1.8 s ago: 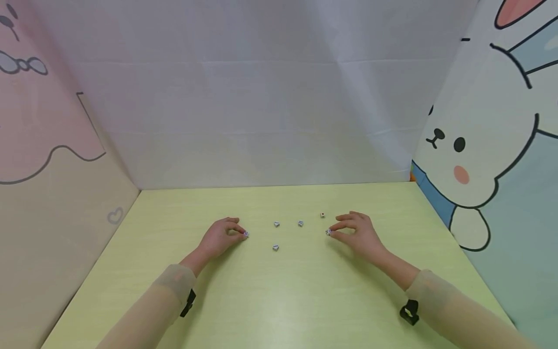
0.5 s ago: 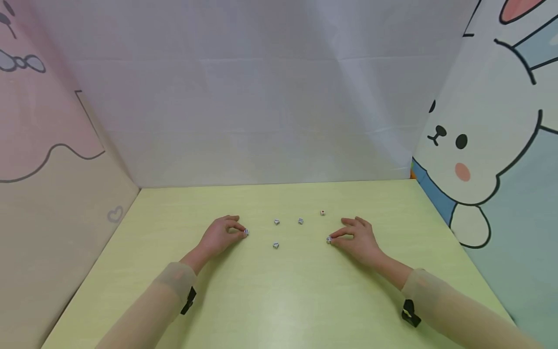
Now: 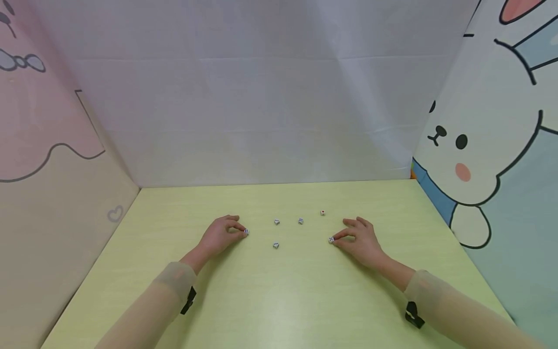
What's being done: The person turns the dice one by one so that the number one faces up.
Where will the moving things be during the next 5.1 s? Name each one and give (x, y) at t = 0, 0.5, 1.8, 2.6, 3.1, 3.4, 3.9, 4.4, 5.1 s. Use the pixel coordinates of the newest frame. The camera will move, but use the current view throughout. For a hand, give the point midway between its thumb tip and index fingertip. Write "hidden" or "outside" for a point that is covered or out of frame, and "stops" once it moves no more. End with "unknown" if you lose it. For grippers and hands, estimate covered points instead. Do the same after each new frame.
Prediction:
small white die: (331, 240) (331, 239) (332, 240) (331, 241) (332, 240) (332, 240) (332, 240) (332, 233) (331, 229)
right hand: (333, 242) (334, 242) (335, 240) (333, 241) (332, 242) (332, 242) (332, 242) (332, 235) (331, 230)

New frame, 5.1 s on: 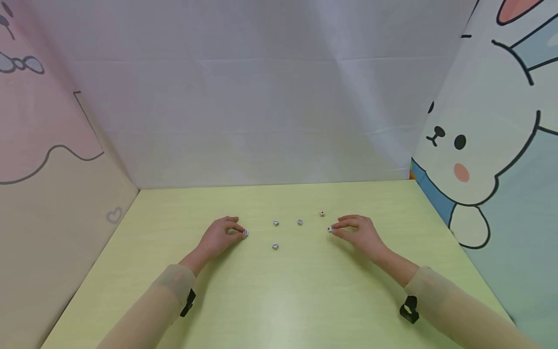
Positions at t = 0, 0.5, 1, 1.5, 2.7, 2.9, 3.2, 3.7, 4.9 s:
small white die: (330, 230) (329, 236) (327, 240) (330, 240) (330, 241) (330, 240) (330, 240) (335, 230) (334, 203)
right hand: (331, 230) (330, 237) (329, 241) (332, 242) (331, 243) (331, 243) (331, 243) (337, 233) (336, 205)

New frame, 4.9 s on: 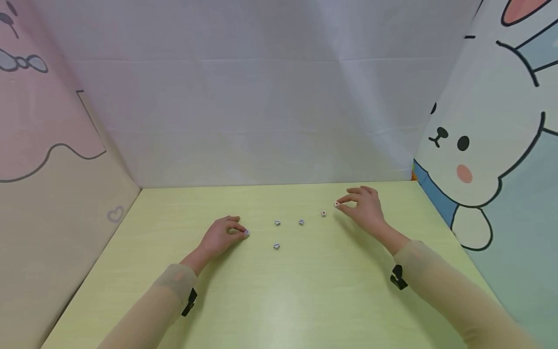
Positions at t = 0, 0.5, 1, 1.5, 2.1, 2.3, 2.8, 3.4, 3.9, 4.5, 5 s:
right hand: (338, 206) (333, 206) (332, 211) (331, 212) (334, 211) (338, 205) (342, 206) (332, 219) (324, 231) (304, 241) (284, 247)

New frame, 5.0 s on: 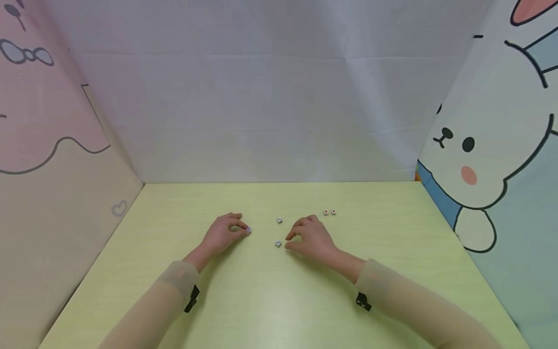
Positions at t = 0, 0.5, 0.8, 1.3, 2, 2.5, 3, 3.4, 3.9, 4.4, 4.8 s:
small white die: (278, 244) (278, 244) (278, 243) (283, 234) (330, 230) (327, 240) (328, 243) stops
right hand: (286, 244) (278, 245) (277, 246) (284, 237) (329, 234) (328, 244) stops

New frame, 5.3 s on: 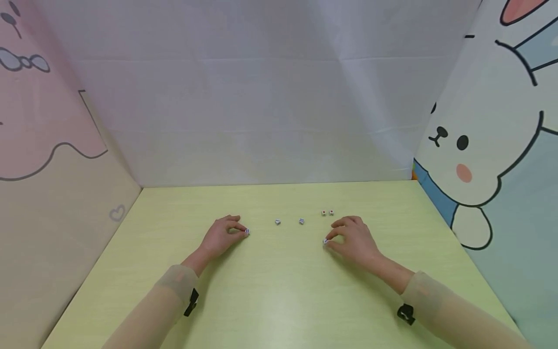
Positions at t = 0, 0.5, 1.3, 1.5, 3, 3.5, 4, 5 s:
small white die: (325, 241) (325, 233) (323, 242) (322, 246) (324, 247) (324, 247) (327, 242) (333, 234)

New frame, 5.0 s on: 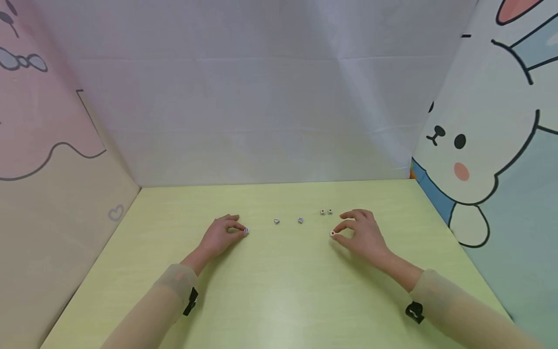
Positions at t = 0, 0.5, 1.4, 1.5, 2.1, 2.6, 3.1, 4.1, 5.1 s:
small white die: (332, 233) (344, 211) (340, 197) (339, 197) (338, 207) (337, 211) stops
right hand: (333, 236) (346, 214) (341, 199) (340, 199) (339, 207) (339, 211) (338, 212) (338, 211) (340, 207)

